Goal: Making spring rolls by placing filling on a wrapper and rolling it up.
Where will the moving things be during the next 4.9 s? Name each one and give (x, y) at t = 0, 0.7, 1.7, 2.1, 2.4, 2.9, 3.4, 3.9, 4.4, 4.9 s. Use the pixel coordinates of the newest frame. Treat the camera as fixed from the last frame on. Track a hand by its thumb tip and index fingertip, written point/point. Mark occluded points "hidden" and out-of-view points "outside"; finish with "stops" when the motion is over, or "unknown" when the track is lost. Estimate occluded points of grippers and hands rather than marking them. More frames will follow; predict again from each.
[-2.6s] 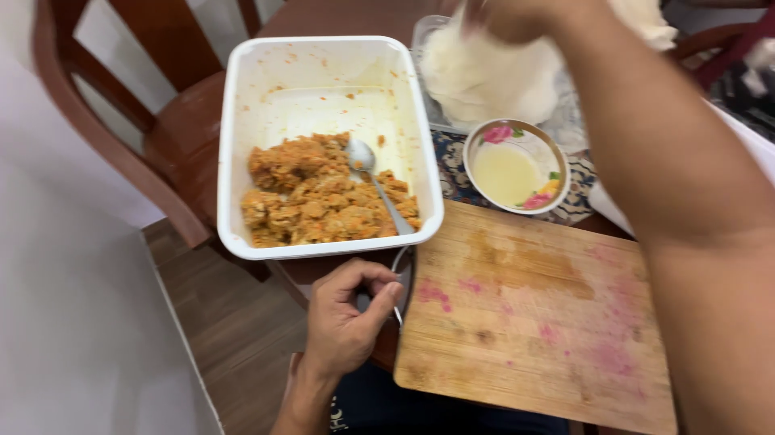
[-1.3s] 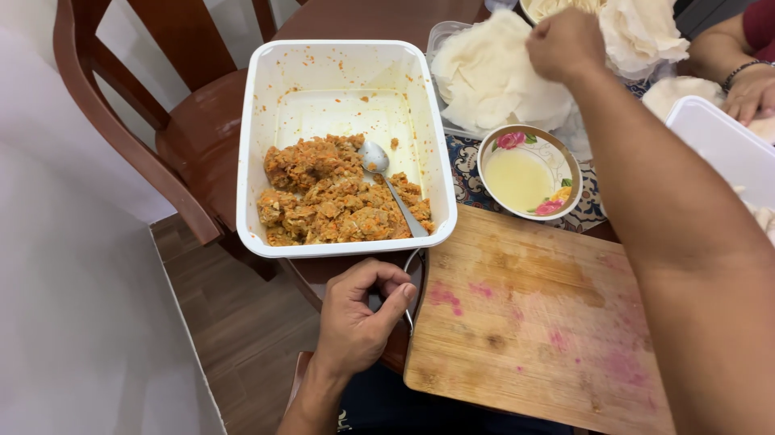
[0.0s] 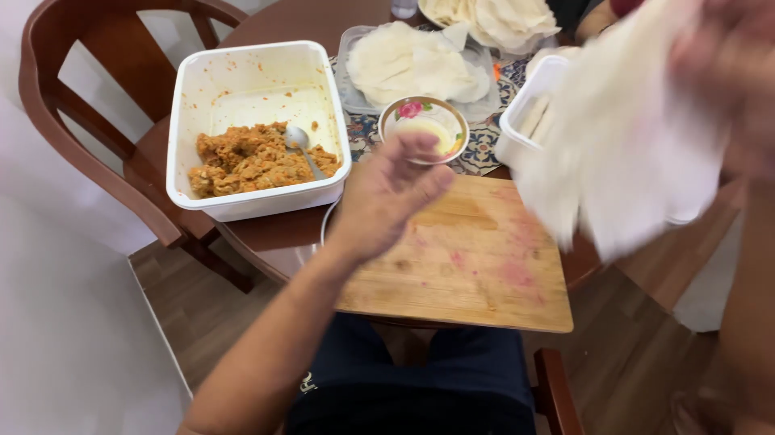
thin round spring roll wrapper: hidden (461, 250) (444, 253) (444, 249) (453, 238) (439, 255) stops
left hand: (440, 169)/(442, 152) (414, 253)/(421, 194) (430, 312)/(404, 261) (453, 302)/(450, 243) (465, 282)/(458, 222) (417, 249)/(411, 203) (373, 257)/(369, 230) (342, 227)/(345, 231) (341, 230)/(341, 231) (342, 226)/(344, 216)

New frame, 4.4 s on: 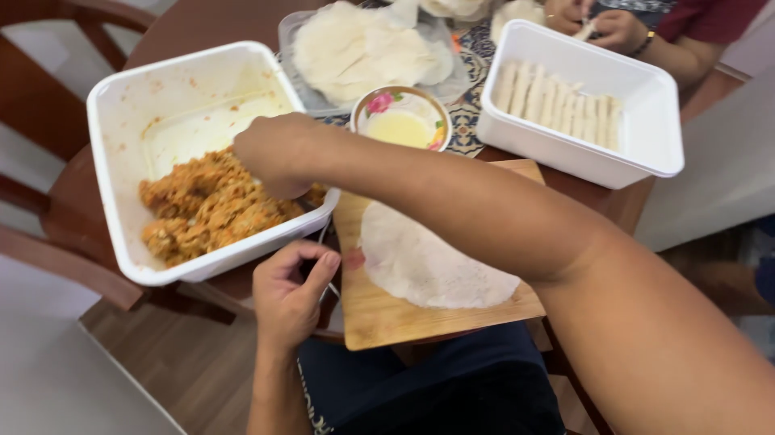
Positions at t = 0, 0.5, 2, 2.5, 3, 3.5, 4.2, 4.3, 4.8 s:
metal spoon: (286, 177) (286, 177) (237, 195) (242, 243) (229, 168) (207, 131) (232, 178) (240, 176) (299, 202)
left hand: (334, 258)/(334, 258) (336, 255)/(336, 244) (236, 251)/(272, 256) (250, 252)/(266, 255) (250, 256)/(264, 259) (250, 245)/(270, 252) (254, 245)/(274, 253) (254, 246)/(275, 254) (265, 241)/(279, 246)
right hand: (287, 174)/(277, 170) (369, 197)/(391, 191) (273, 171)/(275, 171) (276, 224)/(282, 219) (256, 160)/(253, 163) (245, 127)/(214, 126) (260, 170)/(230, 176) (279, 165)/(242, 174) (321, 193)/(300, 201)

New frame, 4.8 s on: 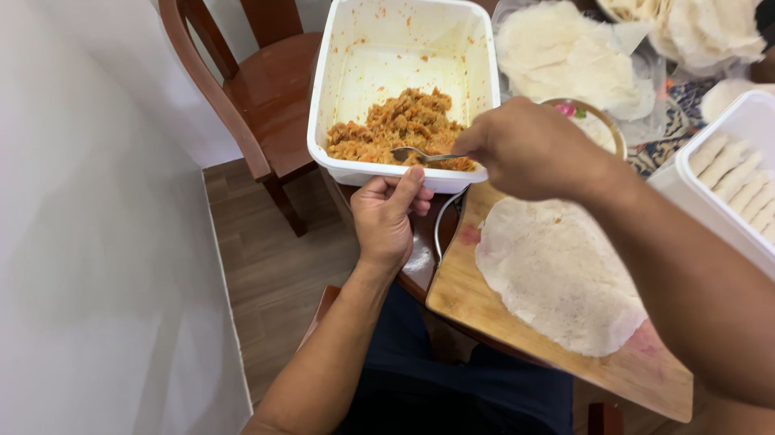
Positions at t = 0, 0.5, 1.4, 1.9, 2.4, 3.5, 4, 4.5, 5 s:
metal spoon: (441, 157) (489, 124) (667, 196) (440, 144) stops
spoonful of orange filling: hidden (449, 121) (559, 276) (553, 267) (577, 278) (595, 290) (576, 284) (581, 288) (569, 284)
left hand: (411, 174)/(417, 184) (422, 181)/(423, 194) (568, 296)/(573, 266) (563, 292)/(556, 259) (567, 285)/(570, 272) (581, 297)/(574, 290) (560, 295)/(560, 270) (567, 293)/(562, 281) (552, 293)/(553, 272)
right hand: (484, 153)/(458, 152) (538, 133)/(518, 133) (728, 222)/(712, 208) (573, 158)/(565, 142) (579, 293)/(587, 265) (611, 307)/(616, 293) (590, 303)/(599, 269) (595, 307)/(594, 290) (593, 310)/(591, 292)

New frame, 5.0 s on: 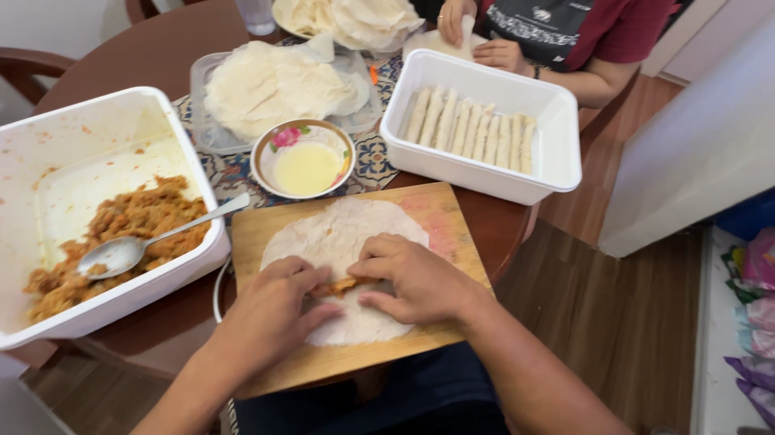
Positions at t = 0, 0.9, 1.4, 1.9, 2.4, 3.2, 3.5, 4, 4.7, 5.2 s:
spoonful of orange filling: (339, 286) (375, 274) (368, 277) (317, 294) (312, 297) (317, 298) (308, 300) (315, 292) (336, 285) (342, 285)
left hand: (332, 302)/(329, 282) (363, 288)/(353, 285) (363, 288)/(358, 273) (315, 310)/(314, 288) (303, 305)/(299, 298) (301, 312)/(303, 290) (295, 310)/(298, 300) (300, 312)/(301, 287) (317, 297)/(315, 280) (334, 294)/(328, 281)
right hand: (363, 297)/(354, 283) (387, 281)/(367, 243) (389, 283)/(368, 244) (334, 298)/(311, 272) (327, 303)/(309, 279) (343, 296)/(326, 271) (326, 300)/(311, 275) (337, 298)/(308, 271) (372, 279)/(356, 254) (364, 287)/(350, 266)

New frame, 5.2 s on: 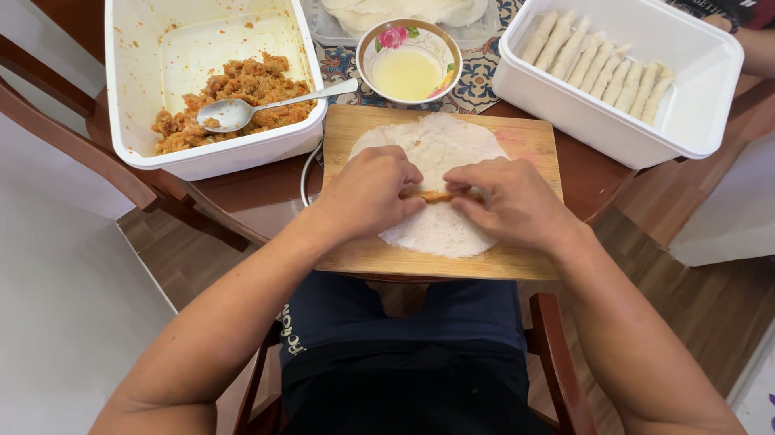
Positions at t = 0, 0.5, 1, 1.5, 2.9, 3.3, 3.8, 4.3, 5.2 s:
spoonful of orange filling: (431, 196) (460, 193) (425, 192) (407, 190) (407, 190) (441, 196) (427, 196) (434, 198) (423, 204)
small pinch of orange filling: hidden hidden hidden hidden (493, 151) (491, 164) (489, 179) (486, 194) (516, 165)
left hand: (420, 203)/(414, 190) (454, 197)/(451, 194) (383, 188)/(389, 171) (308, 192)/(312, 185) (340, 177)/(336, 172) (420, 183)/(415, 176) (481, 199)/(476, 196) (480, 208)/(477, 188) (379, 191)/(377, 169)
right hand: (451, 204)/(443, 179) (476, 198)/(471, 170) (463, 205)/(458, 171) (289, 101)/(273, 89) (489, 160)/(483, 151) (493, 205)/(488, 194) (510, 202)/(502, 189) (500, 206)/(495, 197) (505, 177)/(495, 161)

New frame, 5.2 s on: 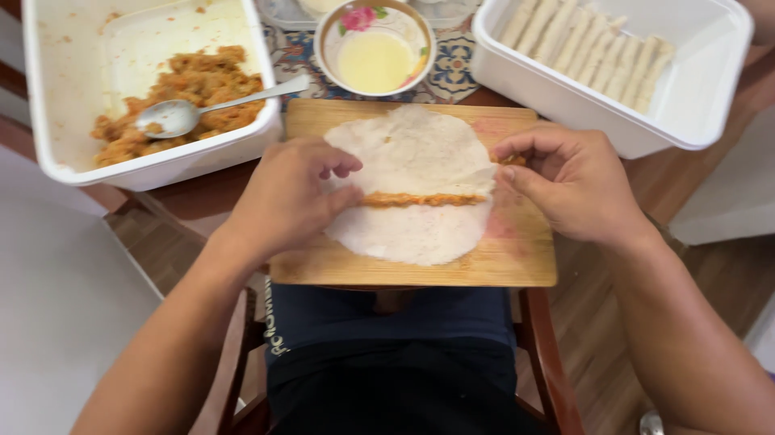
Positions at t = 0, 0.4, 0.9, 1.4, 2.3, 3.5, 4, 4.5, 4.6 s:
spoonful of orange filling: (414, 199) (414, 199) (387, 201) (395, 204) (384, 202) (401, 200) (414, 200) (431, 200) (413, 201)
small pinch of orange filling: (513, 160) (353, 185) (346, 190) (246, 68) hidden hidden hidden hidden hidden
left hand: (361, 192)/(360, 167) (332, 217)/(325, 175) (325, 199)/(327, 195) (333, 204)/(333, 179) (335, 204)/(313, 174) (331, 201)/(323, 187) (410, 214)/(407, 192) (429, 216)/(422, 198) (399, 217)/(398, 184)
right hand: (501, 173)/(491, 155) (348, 194)/(342, 185) (356, 181)/(341, 180) (253, 72)/(239, 56) (345, 188)/(333, 170) (475, 208)/(470, 195) (469, 211)/(463, 194) stops

